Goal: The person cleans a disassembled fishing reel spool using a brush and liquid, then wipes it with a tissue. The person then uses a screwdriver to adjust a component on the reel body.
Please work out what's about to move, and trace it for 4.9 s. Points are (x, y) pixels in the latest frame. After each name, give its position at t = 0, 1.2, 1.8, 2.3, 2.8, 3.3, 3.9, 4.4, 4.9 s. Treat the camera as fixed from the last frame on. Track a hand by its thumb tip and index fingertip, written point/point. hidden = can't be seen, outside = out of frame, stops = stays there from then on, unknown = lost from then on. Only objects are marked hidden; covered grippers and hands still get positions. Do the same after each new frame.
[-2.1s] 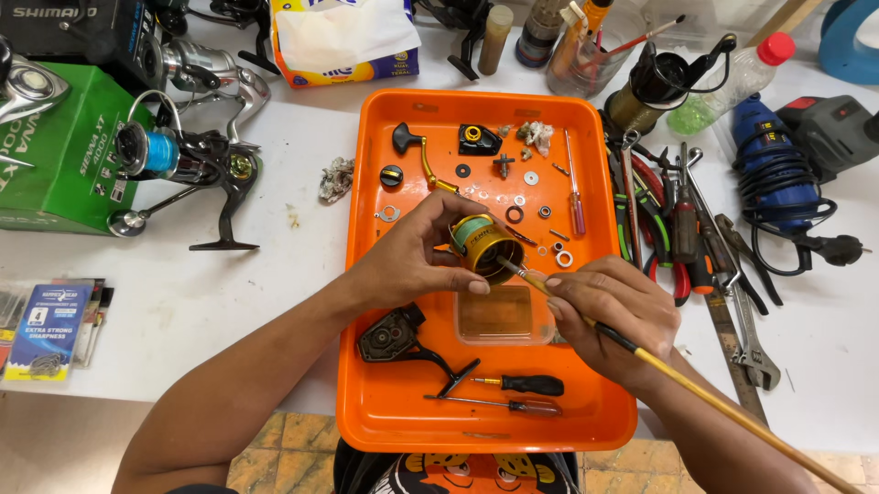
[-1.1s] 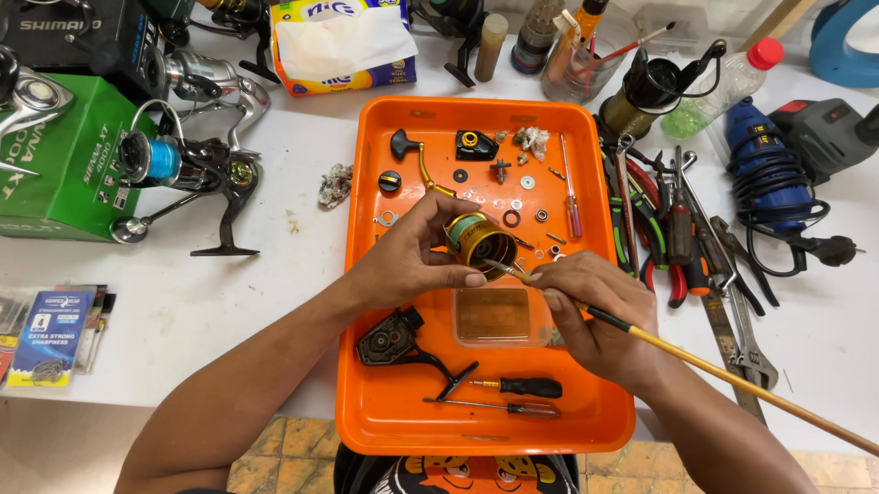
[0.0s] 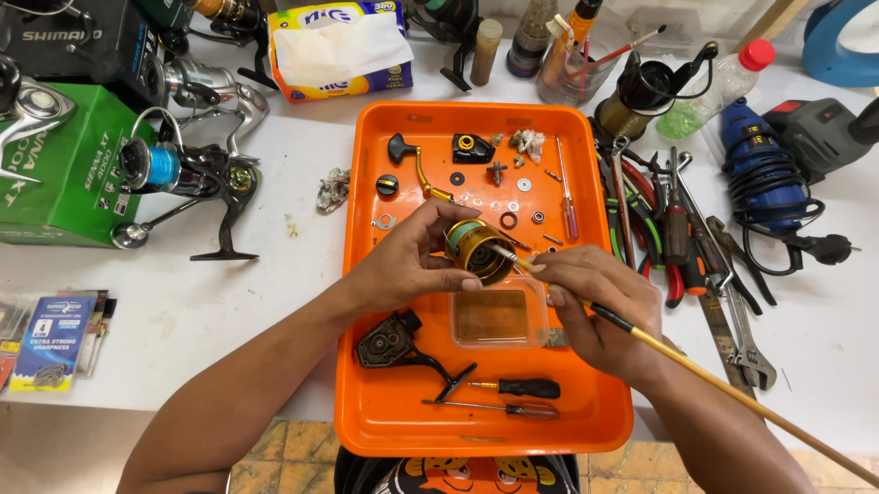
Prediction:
gold fishing reel spool: (479, 251) (478, 251) (477, 245) (467, 233) (476, 243) stops
long wooden paintbrush: (673, 355) (650, 370) (670, 345) (610, 278) (675, 358) (665, 360) (629, 380) (636, 344) (668, 328)
left hand: (473, 285)/(477, 212) (478, 288)/(477, 216) (478, 285)/(472, 211) (467, 263)/(460, 194) (472, 280)/(472, 208) (480, 297)/(480, 216) (483, 290)/(472, 216) (488, 293)/(475, 213) (478, 288)/(472, 213)
right hand: (551, 287)/(535, 274) (536, 303)/(521, 289) (546, 296)/(531, 287) (507, 297)/(517, 300) (560, 306)/(546, 287) (536, 306)/(524, 292) (522, 314)/(522, 296) (533, 301)/(526, 293) (548, 296)/(530, 282)

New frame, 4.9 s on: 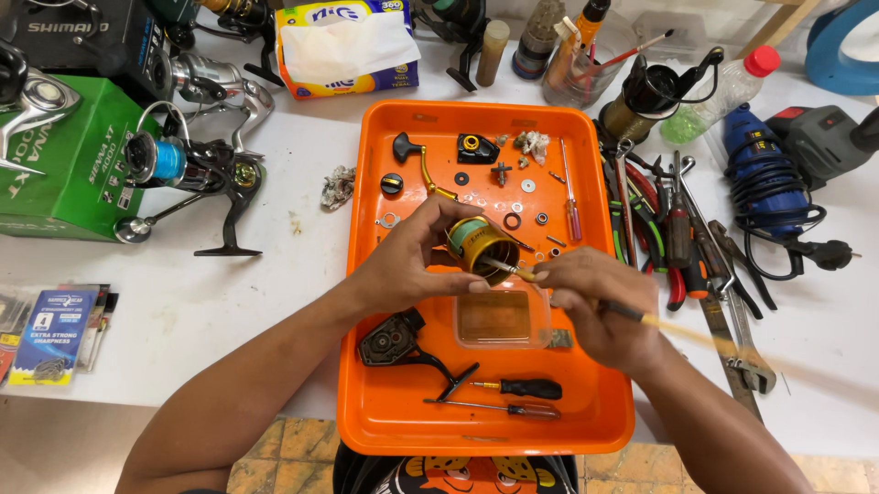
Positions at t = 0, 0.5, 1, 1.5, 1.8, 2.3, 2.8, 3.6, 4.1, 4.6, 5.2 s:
long wooden paintbrush: (673, 329) (685, 355) (682, 340) (670, 360) (675, 346) (658, 375) (671, 366) (665, 371) (673, 374) stops
right hand: (554, 296)/(535, 282) (551, 300)/(546, 281) (555, 289)/(547, 284) (544, 296)/(535, 279) (547, 295)/(535, 284) (543, 297)/(535, 290) (544, 294)/(538, 284) (548, 303)/(535, 288) (551, 306)/(534, 301) (551, 302)/(535, 291) (559, 296)/(545, 285)

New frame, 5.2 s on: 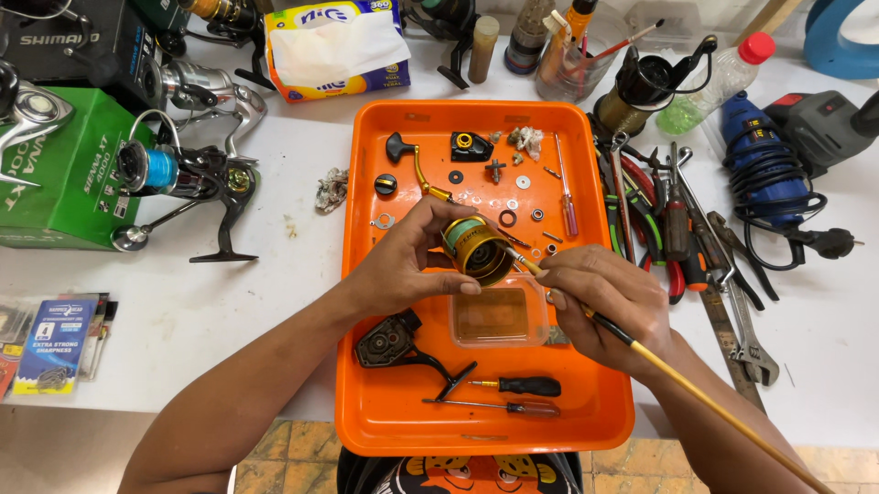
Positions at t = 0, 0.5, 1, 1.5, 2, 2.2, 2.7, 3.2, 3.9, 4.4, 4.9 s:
gold fishing reel spool: (478, 250) (476, 245) (470, 237) (455, 222) (469, 260) (476, 278) (452, 243) (354, 176) (397, 234) (375, 190) (386, 200)
long wooden paintbrush: (665, 369) (663, 365) (664, 285) (591, 205) (557, 140) (557, 141) (513, 136) stops
white tissue sheet: (336, 49) (336, 49) (336, 49) (336, 49) (336, 49) (336, 49) (336, 49) (336, 49) (303, 57) outside (397, 192)
yellow and purple tissue pack: (338, 54) (338, 54) (338, 54) (338, 54) (338, 54) (338, 54) (338, 54) (338, 54) (338, 54) (309, 49) (309, 50)
left hand: (476, 289)/(474, 213) (477, 286)/(473, 209) (469, 274)/(462, 200) (456, 256)/(443, 191) (466, 301)/(470, 221) (471, 323)/(478, 244) (452, 285)/(450, 213) (357, 208)/(344, 129) (403, 264)/(406, 205) (372, 214)/(373, 160) (408, 234)/(405, 175)
right hand: (550, 293)/(536, 283) (540, 303)/(528, 295) (607, 281)/(576, 273) (583, 228)/(631, 244) (577, 172)/(604, 170) (581, 174)/(610, 172) (580, 180)/(591, 167) (485, 173)/(489, 162) (354, 84)/(317, 28) outside (431, 271)/(422, 249)

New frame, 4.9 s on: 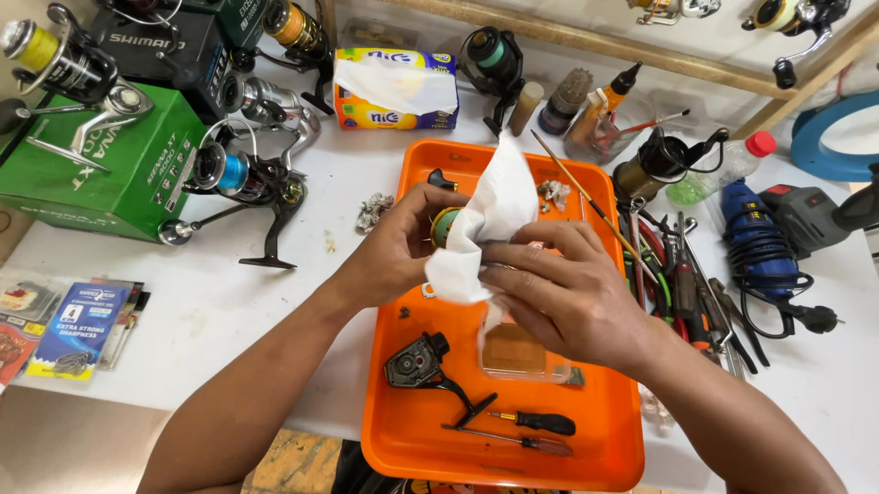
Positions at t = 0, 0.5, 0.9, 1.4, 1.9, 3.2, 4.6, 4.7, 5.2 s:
gold fishing reel spool: (448, 228) (472, 240) (452, 229) (462, 215) (475, 219) (434, 297) (485, 275) (485, 279) (491, 290)
white tissue sheet: (483, 222) (558, 234) (491, 224) (502, 220) (507, 228) (465, 295) (553, 271) (534, 272) (501, 317)
left hand: (467, 261)/(465, 208) (476, 273)/(467, 208) (471, 259)/(467, 207) (480, 251)/(453, 185) (496, 257)/(468, 183) (457, 239)/(486, 289) (488, 295)/(503, 251) (494, 299)/(500, 259) (494, 310)/(476, 323)
right hand: (497, 297)/(486, 276) (590, 229)/(614, 207) (488, 292)/(485, 266) (480, 291)/(468, 234) (504, 329)/(484, 225) (488, 322)/(457, 316) (571, 277)/(591, 262) (549, 285)/(550, 271) (493, 356)/(487, 317)

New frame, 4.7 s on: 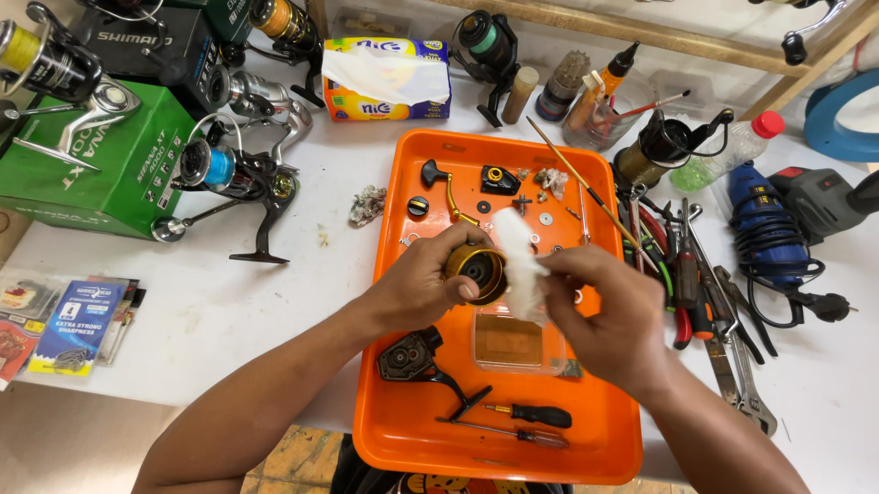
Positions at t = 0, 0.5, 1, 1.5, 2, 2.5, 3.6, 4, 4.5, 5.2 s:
gold fishing reel spool: (474, 272) (479, 284) (486, 297) (464, 264) (463, 274) (477, 289) (479, 289) (488, 290) (494, 295) (497, 293)
white tissue sheet: (519, 265) (484, 311) (482, 304) (517, 267) (549, 236) (538, 282) (572, 282) (553, 297) hidden hidden
left hand: (481, 292)/(491, 251) (478, 304)/(466, 317) (478, 306)/(480, 316) (459, 275)/(497, 259) (471, 298)/(490, 217) (480, 321)/(499, 252) (476, 332)/(505, 250) (504, 351)/(509, 251) (521, 350)/(522, 257) (520, 330)/(526, 255)
right hand: (539, 278)/(539, 263) (480, 350)/(474, 311) (472, 355)/(467, 324) (544, 277)/(532, 267) (565, 238)/(568, 224) (512, 287)/(516, 242) (543, 273)/(541, 258) (510, 287)/(510, 290) (521, 287)/(513, 292) (523, 289)/(511, 290)

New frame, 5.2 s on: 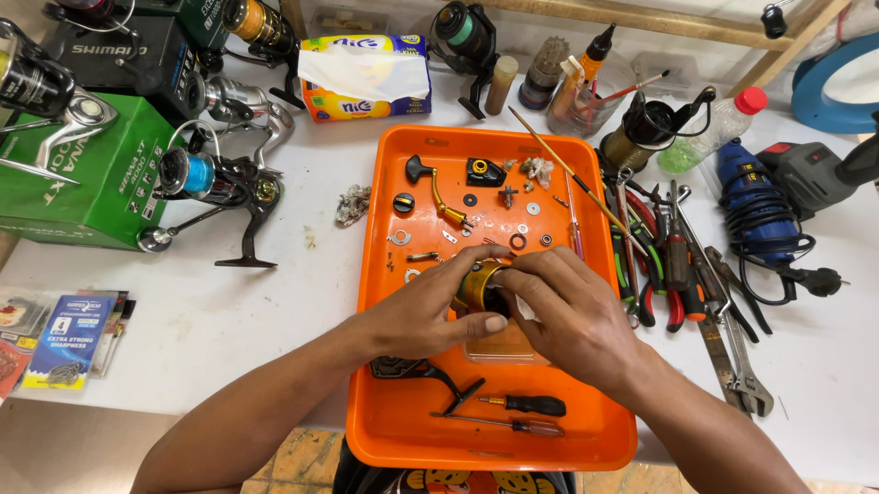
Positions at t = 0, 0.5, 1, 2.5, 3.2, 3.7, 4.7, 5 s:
gold fishing reel spool: (481, 285) (480, 283) (479, 297) (472, 260) (478, 270) (477, 270) (482, 274) (486, 277)
white tissue sheet: hidden hidden (525, 294) (539, 283) (550, 291) (548, 284) (519, 290) hidden
left hand: (504, 321)/(509, 245) (502, 320)/(509, 245) (502, 337)/(517, 271) (489, 305)/(467, 221) (498, 321)/(486, 227) (490, 307)/(494, 231) (492, 305)/(494, 238) (495, 310)/(499, 242)
right hand: (504, 280)/(493, 281) (507, 278)/(496, 282) (507, 296)/(498, 305) (511, 267)/(514, 262) (509, 274)/(500, 277) (518, 273)/(505, 271) (521, 278)/(512, 281) (519, 279)/(508, 285)

